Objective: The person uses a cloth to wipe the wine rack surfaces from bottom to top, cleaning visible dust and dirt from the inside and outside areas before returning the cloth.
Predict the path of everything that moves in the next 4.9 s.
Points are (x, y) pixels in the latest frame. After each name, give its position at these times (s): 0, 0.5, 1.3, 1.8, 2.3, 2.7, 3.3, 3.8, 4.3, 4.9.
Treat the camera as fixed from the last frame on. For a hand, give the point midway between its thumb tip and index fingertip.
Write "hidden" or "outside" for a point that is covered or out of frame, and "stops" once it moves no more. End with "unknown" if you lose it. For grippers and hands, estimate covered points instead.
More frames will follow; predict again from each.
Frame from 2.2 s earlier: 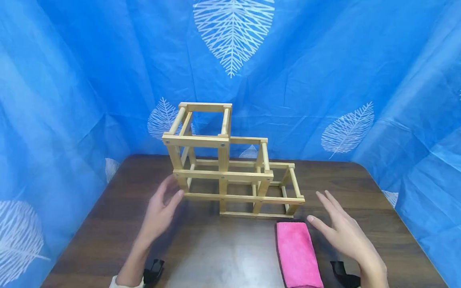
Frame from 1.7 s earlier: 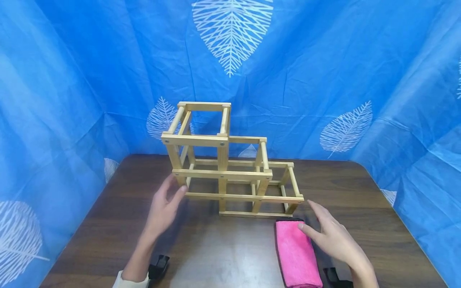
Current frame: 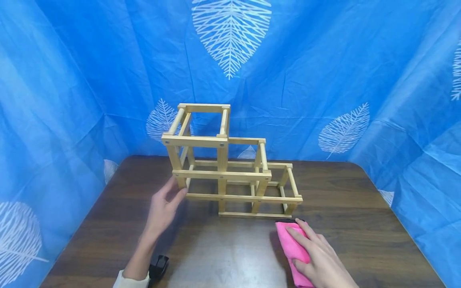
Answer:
pink cleaning cloth: (297, 253) (309, 216) (301, 213) (296, 218) (280, 223) (271, 225) (249, 227) (226, 228) (210, 223) (206, 217)
right hand: (292, 245) (308, 210) (296, 207) (291, 211) (274, 215) (266, 219) (244, 221) (219, 221) (205, 215) (196, 212)

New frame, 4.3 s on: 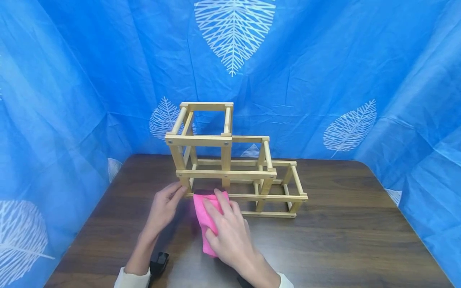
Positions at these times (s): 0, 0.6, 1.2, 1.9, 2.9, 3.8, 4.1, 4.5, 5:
pink cleaning cloth: (213, 222) (208, 217) (209, 216) (238, 222) (268, 218) (292, 206) (284, 207) (281, 207) (286, 206)
right hand: (208, 214) (199, 211) (203, 213) (237, 216) (275, 209) (294, 198) (279, 200) (275, 200) (286, 199)

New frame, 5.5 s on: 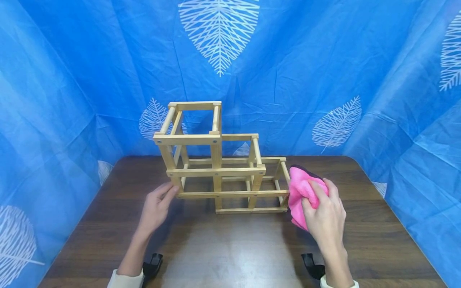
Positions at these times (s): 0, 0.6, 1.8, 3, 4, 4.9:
pink cleaning cloth: (308, 197) (319, 197) (300, 205) (292, 218) (286, 221) (275, 224)
right hand: (308, 191) (322, 191) (302, 197) (296, 203) (290, 212) (276, 211)

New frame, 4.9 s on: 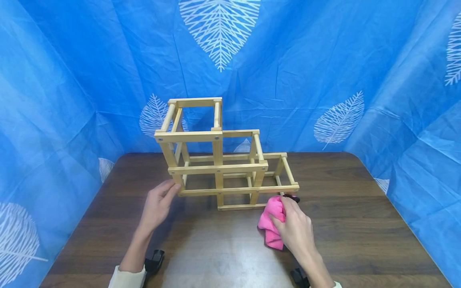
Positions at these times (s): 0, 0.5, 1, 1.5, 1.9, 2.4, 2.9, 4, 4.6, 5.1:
pink cleaning cloth: (277, 221) (259, 221) (248, 226) (235, 227) (226, 227) (235, 228) (253, 225) (260, 216) (274, 218) (286, 222)
right hand: (278, 208) (259, 210) (248, 213) (233, 212) (222, 212) (236, 215) (259, 211) (267, 209) (284, 213) (299, 216)

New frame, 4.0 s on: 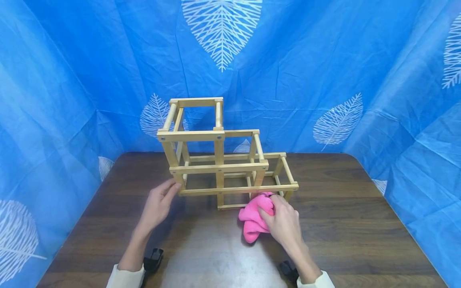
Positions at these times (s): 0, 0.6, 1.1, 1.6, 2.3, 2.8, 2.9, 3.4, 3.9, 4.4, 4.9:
pink cleaning cloth: (259, 216) (273, 218) (285, 222) (321, 194) (293, 187) (297, 188) (299, 188) (314, 186) (307, 190) (306, 192) (301, 203)
left hand: (181, 182) (181, 182) (181, 183) (181, 182) (181, 182) (181, 183) (181, 184) (181, 183) (177, 177) (205, 186) (216, 181)
right hand: (267, 209) (284, 212) (298, 216) (332, 190) (286, 188) (297, 190) (298, 189) (316, 183) (308, 185) (306, 188) (300, 198)

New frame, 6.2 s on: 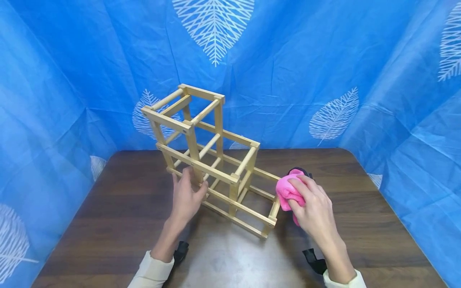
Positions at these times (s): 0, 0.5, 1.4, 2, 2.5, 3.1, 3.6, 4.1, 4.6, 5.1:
pink cleaning cloth: (294, 193) (294, 187) (285, 200) (279, 206) (294, 195) (305, 188) (292, 153) (272, 147) (266, 150) (263, 154)
right hand: (292, 190) (293, 185) (280, 210) (273, 218) (290, 195) (303, 183) (292, 155) (269, 145) (263, 150) (258, 161)

